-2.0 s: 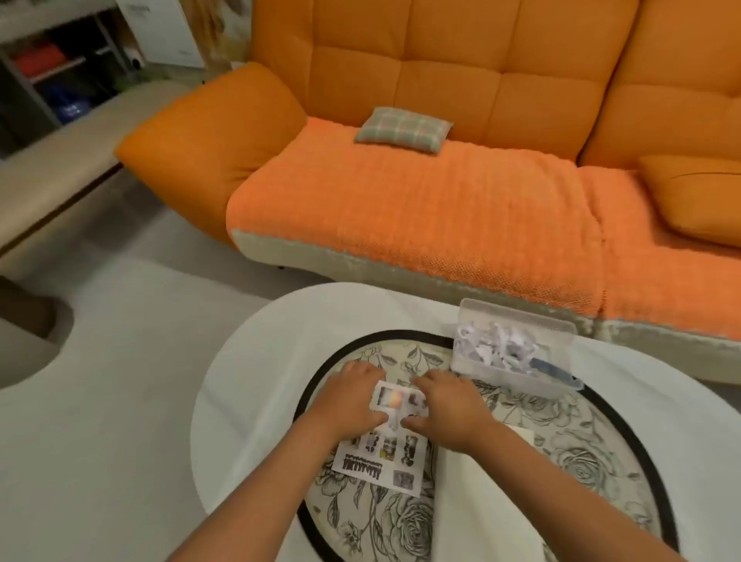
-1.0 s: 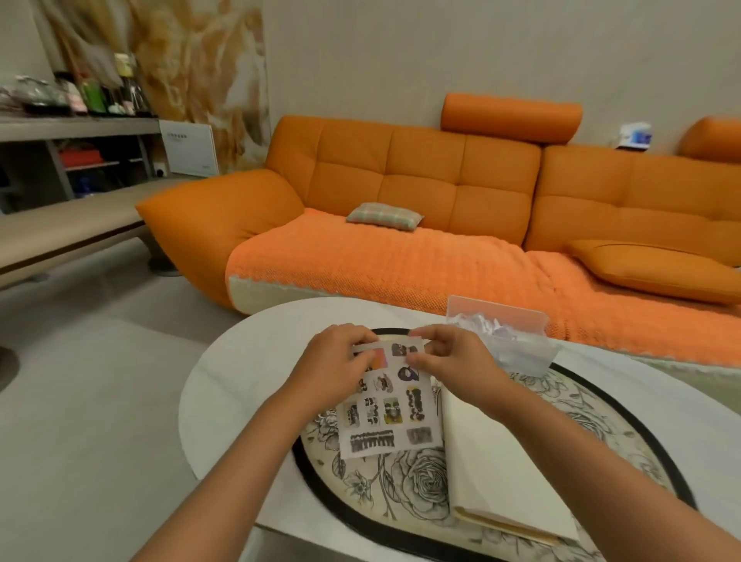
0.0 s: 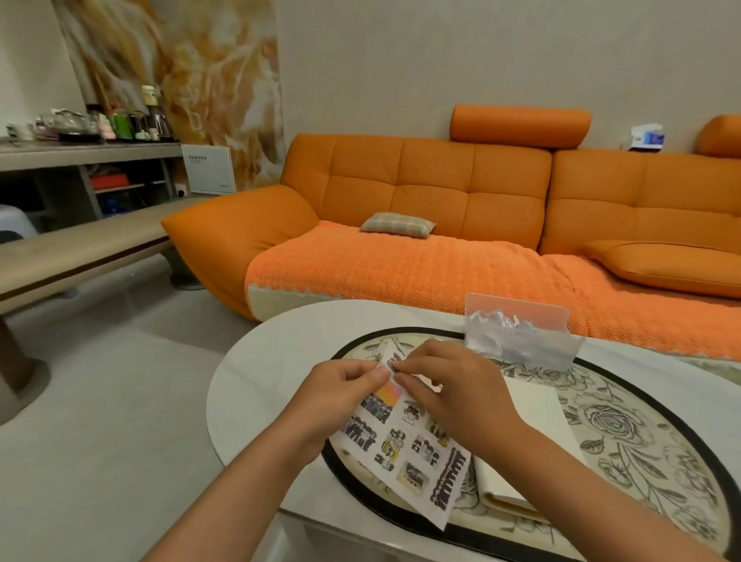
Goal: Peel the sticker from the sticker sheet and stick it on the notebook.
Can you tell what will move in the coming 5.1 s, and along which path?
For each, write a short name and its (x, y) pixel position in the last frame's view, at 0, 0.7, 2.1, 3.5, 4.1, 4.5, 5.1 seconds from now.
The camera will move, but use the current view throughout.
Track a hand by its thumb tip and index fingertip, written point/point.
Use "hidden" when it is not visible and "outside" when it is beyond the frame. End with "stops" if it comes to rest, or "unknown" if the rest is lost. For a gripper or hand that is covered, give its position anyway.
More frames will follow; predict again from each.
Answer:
white sticker sheet: (405, 438) (424, 437) (389, 396) (398, 382) (400, 390) (395, 358) (374, 358)
long black lettering sticker: (449, 479) (463, 469) hidden hidden hidden hidden hidden
left hand: (385, 367)/(396, 375) (408, 361)/(415, 375) (375, 349)/(387, 352) (378, 351)/(394, 356) (376, 353)/(390, 358) (377, 335)/(385, 338) (372, 344)/(385, 342)
right hand: (397, 374)/(390, 368) (414, 364)/(410, 366) (386, 346)/(377, 352) (383, 357)/(384, 357) (388, 352)/(384, 363) (389, 334)/(383, 335) (383, 345)/(378, 344)

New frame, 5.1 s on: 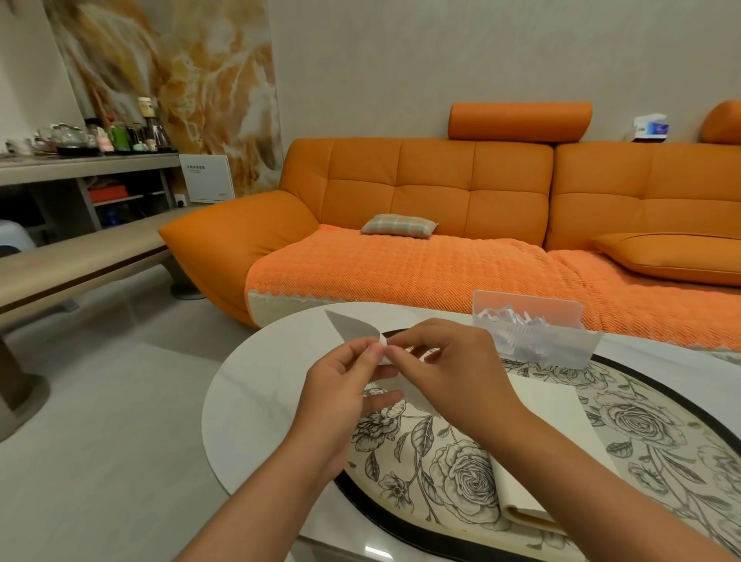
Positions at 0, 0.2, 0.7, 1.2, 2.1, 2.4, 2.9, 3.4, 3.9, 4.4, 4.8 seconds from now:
white sticker sheet: (380, 359) (370, 365) (377, 372) (398, 368) (401, 375) (406, 376) (428, 387) (414, 402) (416, 396) (387, 404) (387, 404)
small dark picture sticker: hidden hidden hidden hidden (413, 374) (422, 369) (469, 367) (501, 351) (531, 353) (539, 374) (532, 388)
cream notebook: (552, 440) (552, 440) (552, 440) (552, 440) (552, 440) (552, 440) (552, 440) (552, 440) (552, 440) (552, 440) (564, 460)
left hand: (377, 344)/(390, 342) (381, 344)/(392, 342) (391, 352)/(400, 350) (391, 357)/(402, 359) (373, 356)/(387, 360) (361, 351)/(374, 357) (431, 357)/(444, 343) (475, 347)/(479, 349) (481, 350)/(450, 374) (485, 359)/(483, 351) (496, 407)/(486, 366)
right hand: (389, 345)/(384, 344) (393, 344)/(389, 347) (406, 348)/(395, 359) (406, 353)/(405, 365) (413, 374)/(409, 374) (427, 365)/(425, 368) (471, 362)/(469, 371) (491, 347)/(489, 340) (523, 347)/(518, 357) (531, 370)/(531, 383) (522, 381)/(527, 398)

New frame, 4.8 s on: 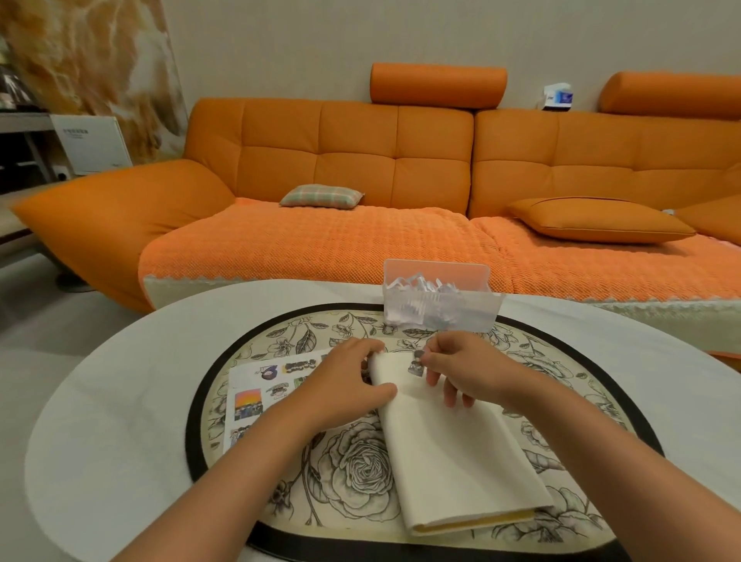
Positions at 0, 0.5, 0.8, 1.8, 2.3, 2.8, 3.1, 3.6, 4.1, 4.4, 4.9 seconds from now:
white sticker sheet: (276, 394) (276, 394) (276, 394) (276, 394) (276, 394) (276, 394) (276, 394) (291, 390) stops
small dark picture sticker: (417, 363) (391, 364) (386, 364) hidden hidden (387, 378) (388, 361) stops
long black lettering sticker: hidden hidden hidden hidden hidden hidden hidden (336, 391) (335, 398) (337, 403) (332, 412)
cream notebook: (452, 435) (454, 438) (455, 439) (445, 445) (447, 443) (446, 444) (442, 446) (444, 423) (437, 423) stops
left hand: (394, 383)/(388, 340) (394, 383)/(387, 344) (395, 383)/(382, 333) (393, 386)/(386, 393) (385, 389)/(393, 377) (392, 378)/(384, 371) (380, 375)/(387, 343) (318, 419)/(311, 374) (301, 421)/(305, 393) (300, 420)/(309, 403) (303, 420)/(309, 395)
right hand: (421, 352)/(428, 369) (389, 353)/(400, 365) (383, 359)/(394, 362) (393, 394)/(380, 381) (381, 387)/(375, 373) (403, 401)/(386, 377) (390, 404)/(384, 364) (367, 425)/(368, 366) (332, 421)/(323, 386) (324, 431)/(317, 396) (312, 428)/(299, 395)

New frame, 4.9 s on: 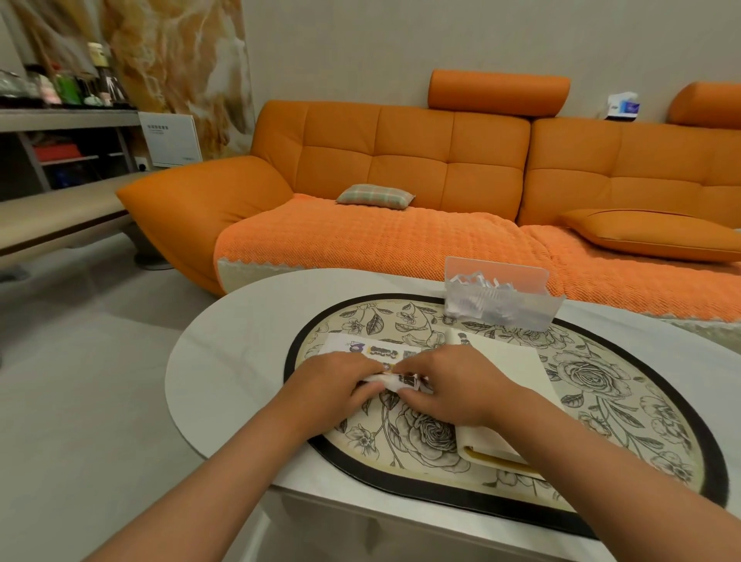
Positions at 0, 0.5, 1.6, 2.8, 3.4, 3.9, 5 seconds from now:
white sticker sheet: (373, 359) (370, 336) (372, 334) (367, 369) (365, 372) stops
left hand: (386, 383)/(388, 364) (387, 329)/(382, 368) (383, 348)/(390, 348) (365, 382)/(376, 374) (365, 387)/(380, 370) (372, 378)/(383, 373) (384, 389)/(394, 365)
right hand: (394, 389)/(381, 363) (417, 347)/(409, 336) (387, 344)/(385, 346) (379, 403)/(386, 402) (383, 396)/(390, 401) (386, 392)/(400, 397) (397, 374)/(406, 382)

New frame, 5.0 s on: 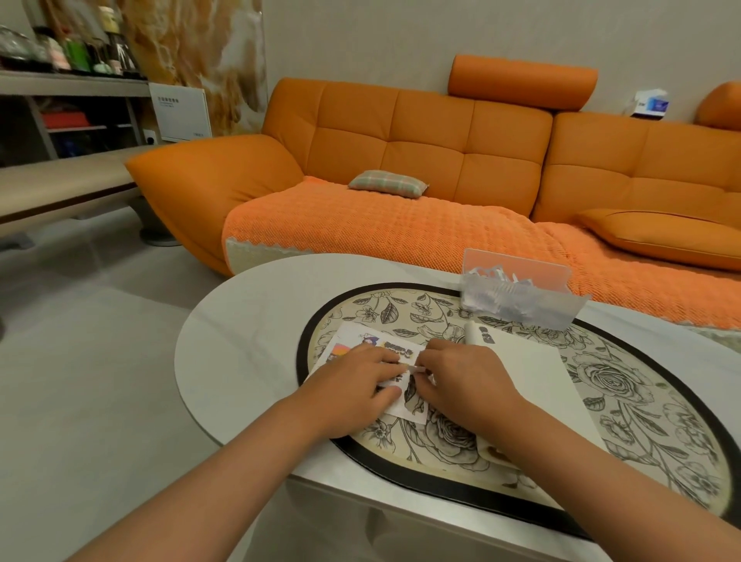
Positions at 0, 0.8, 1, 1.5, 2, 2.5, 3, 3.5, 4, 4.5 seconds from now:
white sticker sheet: (382, 365) (389, 392) (400, 394) (402, 346) (422, 350) (418, 347) (416, 327) (416, 329) (413, 322) (407, 312)
long black lettering sticker: hidden (431, 347) (440, 333) (418, 293) (406, 287) (412, 292) (400, 284) hidden hidden hidden
left hand: (402, 381)/(411, 357) (402, 321)/(425, 285) (403, 309)/(414, 294) (399, 281)/(404, 293) (404, 294)/(405, 290) (408, 295)/(413, 294) (406, 289)/(413, 291) (398, 291)/(413, 300) (400, 292)/(411, 299) (409, 308)/(412, 324)
right hand: (415, 367)/(423, 375) (428, 330)/(426, 320) (429, 319)/(428, 313) (432, 288)/(433, 265) (417, 285)/(407, 281) (418, 282)/(417, 298) (421, 297)/(421, 299) (418, 296)/(409, 292) (413, 296)/(409, 292) (422, 296)/(415, 310)

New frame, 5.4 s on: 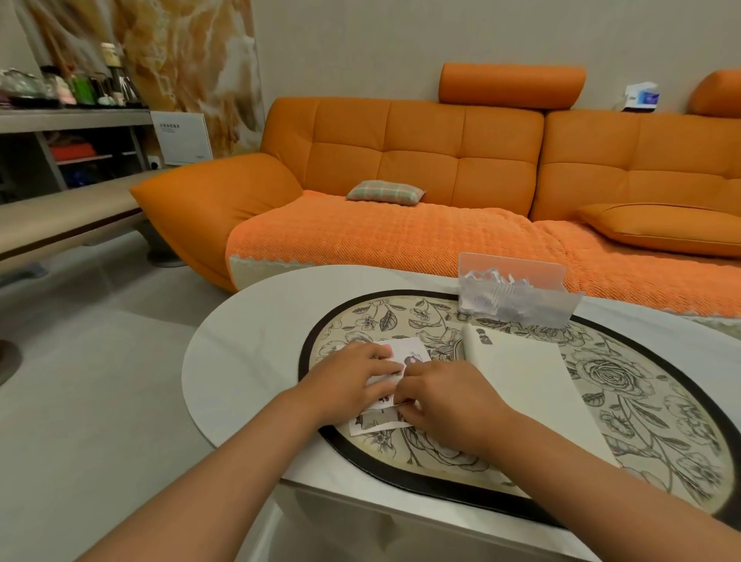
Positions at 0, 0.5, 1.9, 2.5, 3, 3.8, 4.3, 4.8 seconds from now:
white sticker sheet: (388, 388) (404, 388) (394, 375) stops
long black lettering sticker: hidden (408, 393) (498, 350) (515, 333) (507, 334) (494, 328) (510, 327) (513, 325)
left hand: (396, 379)/(406, 362) (401, 355)/(413, 362) (502, 330)/(508, 339) (510, 326)/(514, 334) (501, 327)/(506, 338) (501, 323)/(497, 312) (510, 322)/(514, 335) (508, 326)/(511, 335)
right hand: (402, 401)/(405, 412) (426, 385)/(417, 382) (514, 336)/(522, 341) (520, 324)/(517, 338) (511, 324)/(511, 342) (518, 324)/(516, 344) (516, 325)/(510, 333) (520, 320)/(515, 333)

